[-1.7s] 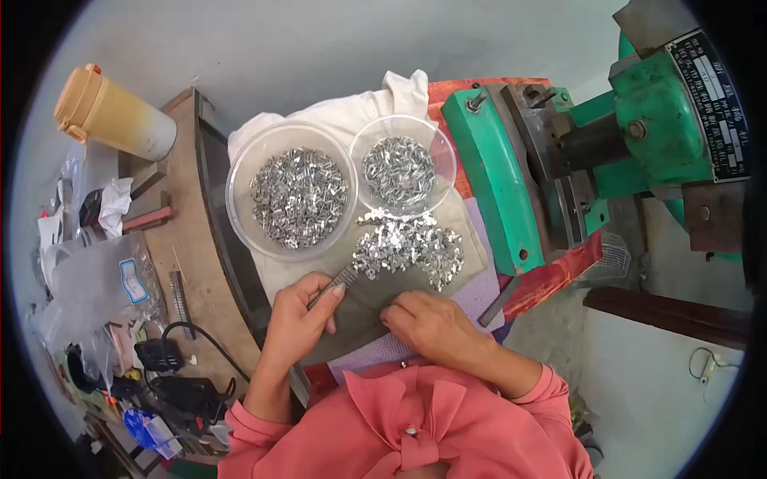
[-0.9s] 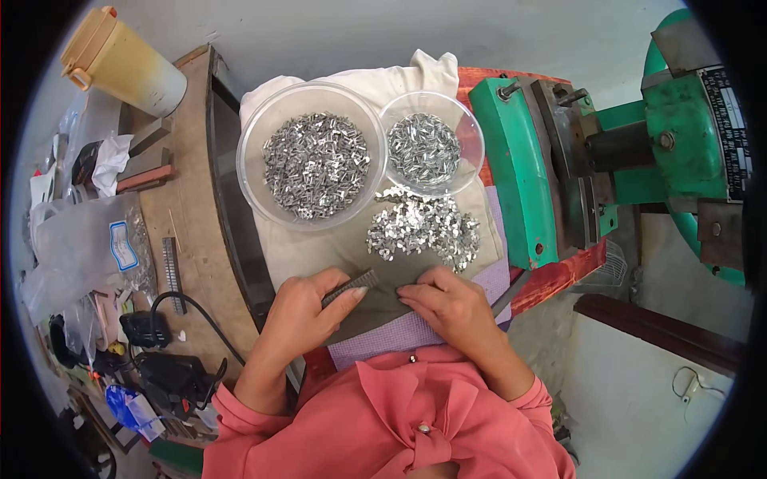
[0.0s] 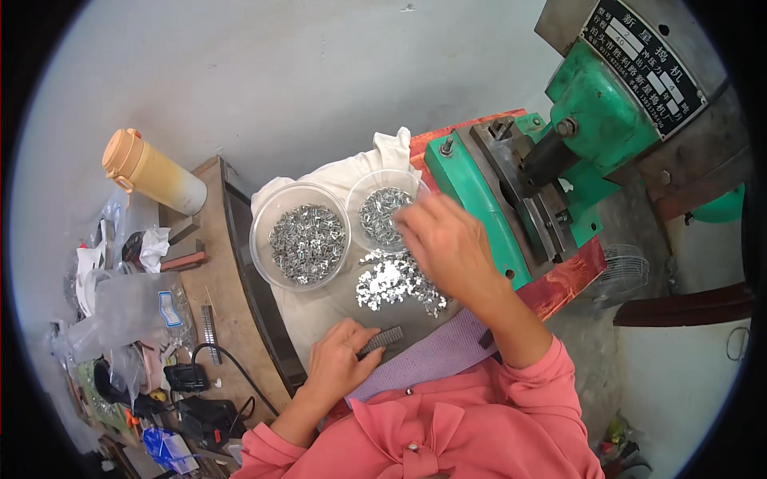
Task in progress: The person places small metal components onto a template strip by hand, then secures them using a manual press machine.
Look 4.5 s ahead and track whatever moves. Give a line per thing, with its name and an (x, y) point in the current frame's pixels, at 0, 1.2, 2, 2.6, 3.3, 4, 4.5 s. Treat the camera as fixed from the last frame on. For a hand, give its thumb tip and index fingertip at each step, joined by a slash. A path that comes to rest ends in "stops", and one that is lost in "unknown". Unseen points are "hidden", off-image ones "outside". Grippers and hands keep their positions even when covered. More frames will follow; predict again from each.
slotted metal template strip: (373, 345) (420, 353) (420, 353) (420, 353) (420, 353) (420, 353) (406, 354)
left hand: (377, 351)/(375, 334) (372, 330)/(372, 313) (369, 335)/(365, 324) (370, 334)/(366, 322) (366, 336)/(364, 326) (366, 342)/(363, 335) (390, 365)/(388, 359)
right hand: (404, 228)/(406, 221) (427, 312)/(420, 304) (413, 328)/(406, 319) (404, 345)/(405, 336) (389, 329)/(385, 322) (390, 330)/(389, 322) (410, 349)/(414, 343)

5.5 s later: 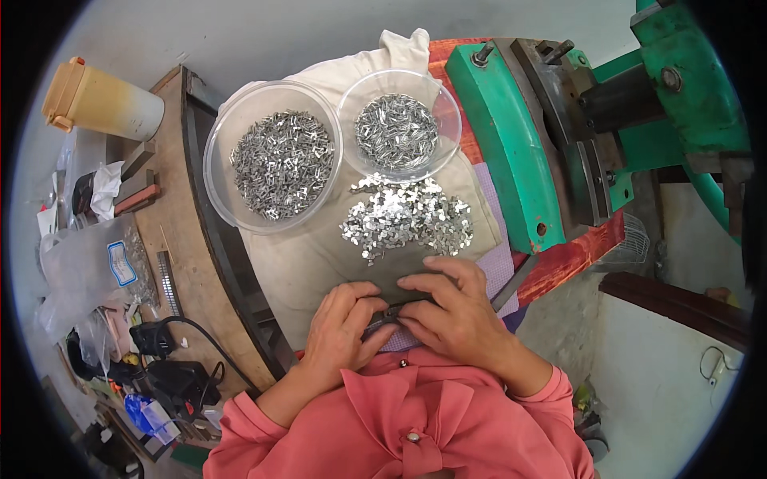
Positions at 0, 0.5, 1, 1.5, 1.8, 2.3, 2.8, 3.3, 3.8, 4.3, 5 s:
slotted metal template strip: (393, 313) (399, 310) (400, 310) (400, 310) (400, 308) (407, 304) stops
left hand: (389, 328)/(380, 308) (376, 324)/(370, 308) (383, 324)/(381, 313) (373, 328)/(368, 313) (380, 325)/(381, 312) (381, 317)/(378, 310) (365, 275)/(362, 263) (359, 295)/(356, 281) (368, 281)/(360, 273) (358, 293)/(344, 278) (353, 282)/(348, 277)
right hand: (409, 317)/(412, 311) (389, 263)/(388, 252) (394, 285)/(403, 272) (413, 296)/(418, 288) (417, 314)/(418, 305) (396, 261)/(399, 250) (390, 259)/(387, 247) (383, 259)/(378, 248) (425, 311)/(425, 302) (384, 272)/(377, 267) (435, 306)/(440, 300)

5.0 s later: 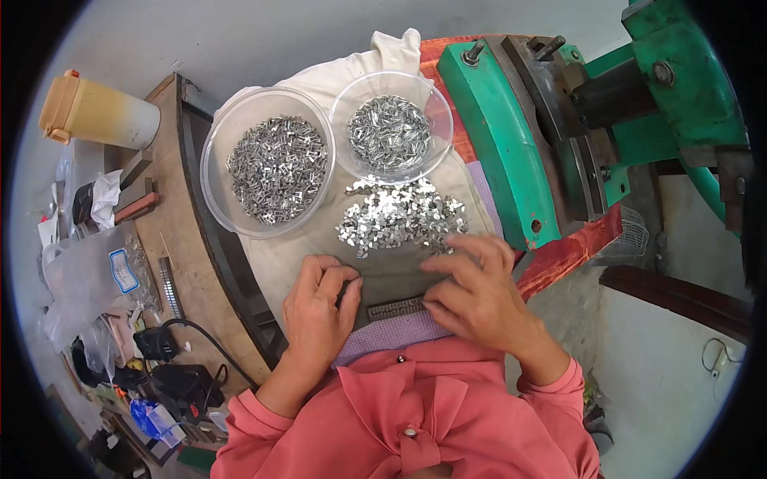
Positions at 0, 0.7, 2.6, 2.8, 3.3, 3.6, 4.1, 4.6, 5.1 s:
slotted metal template strip: (404, 307) (404, 307) (415, 303) (413, 304) (407, 305) (416, 303) (418, 301) (418, 301) (424, 297)
left hand: (350, 282)/(345, 277) (394, 308)/(391, 302) (399, 319)/(399, 305) (392, 322)/(392, 307) (381, 320)/(379, 310) (393, 322)/(391, 308) (400, 314)/(399, 307) (410, 317)/(410, 309) (418, 310)/(423, 301)
right hand: (431, 304)/(436, 298) (420, 256)/(424, 248) (430, 272)/(431, 264) (427, 276)/(428, 268) (418, 314)/(419, 308) (439, 272)/(433, 254) (444, 268)/(437, 259) (430, 267)/(433, 259) (448, 300)/(453, 295)

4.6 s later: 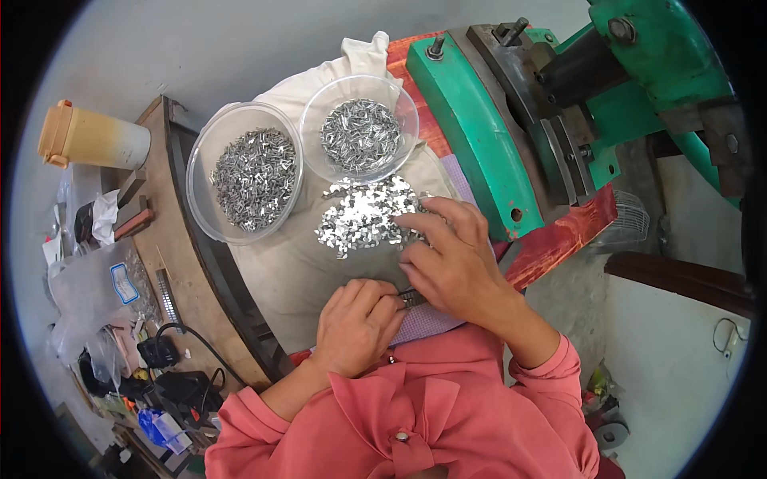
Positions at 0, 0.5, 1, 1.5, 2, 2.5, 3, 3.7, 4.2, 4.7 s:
left hand: (398, 315)/(396, 307) (405, 307)/(408, 298) (408, 307)/(410, 298) (413, 308)/(416, 296) (413, 306)/(416, 298) (400, 314)/(398, 296) (406, 313)/(412, 300) (404, 315)/(406, 297) stops
right hand: (413, 264)/(415, 256) (435, 297)/(439, 291) (424, 271)/(421, 262) (423, 271)/(430, 265) (425, 272)/(432, 264) (437, 298)/(436, 289) (453, 302)/(447, 291) (435, 300)/(433, 287) (448, 304)/(446, 294) (439, 299)/(436, 289)

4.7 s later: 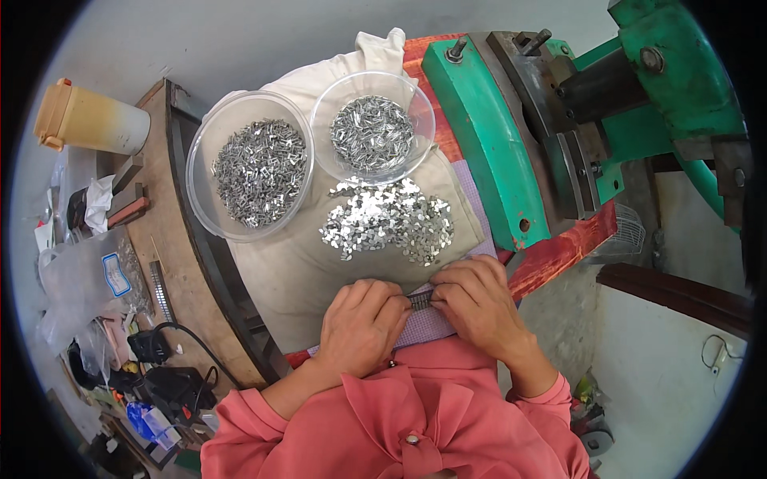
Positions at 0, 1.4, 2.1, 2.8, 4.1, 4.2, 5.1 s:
slotted metal template strip: (411, 303) (392, 315) (375, 291) (378, 290) (386, 288) (386, 287) (377, 297)
left hand: (402, 314)/(404, 306) (356, 335)/(355, 317) (344, 310)/(347, 297) (348, 308)/(346, 299) (349, 312)/(344, 287) (348, 312)/(344, 288) (342, 318)/(335, 298)
right hand: (441, 305)/(438, 295) (432, 316)/(428, 298) (408, 297)/(401, 283) (376, 311)/(373, 293) (430, 295)/(424, 274) (431, 294)/(425, 273) (424, 297)/(428, 277)

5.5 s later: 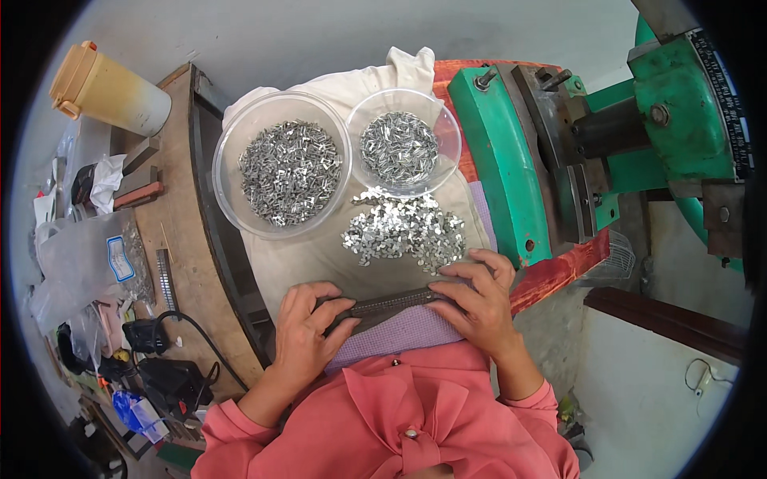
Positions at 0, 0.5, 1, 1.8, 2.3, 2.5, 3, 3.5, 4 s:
left hand: (349, 324)/(345, 304) (352, 323)/(348, 305) (354, 325)/(350, 307) (352, 321)/(349, 303) (352, 322)/(349, 300) (362, 321)/(357, 290) (378, 318)/(379, 283) (357, 260)/(359, 238) (332, 181)/(324, 154)
right hand: (431, 307)/(436, 289) (405, 316)/(399, 310) (411, 275)/(413, 270) (401, 311)/(402, 305) (419, 278)/(411, 267) (416, 183)/(413, 163) (375, 148)/(375, 143) (367, 144)/(369, 145) (376, 151)/(376, 144)

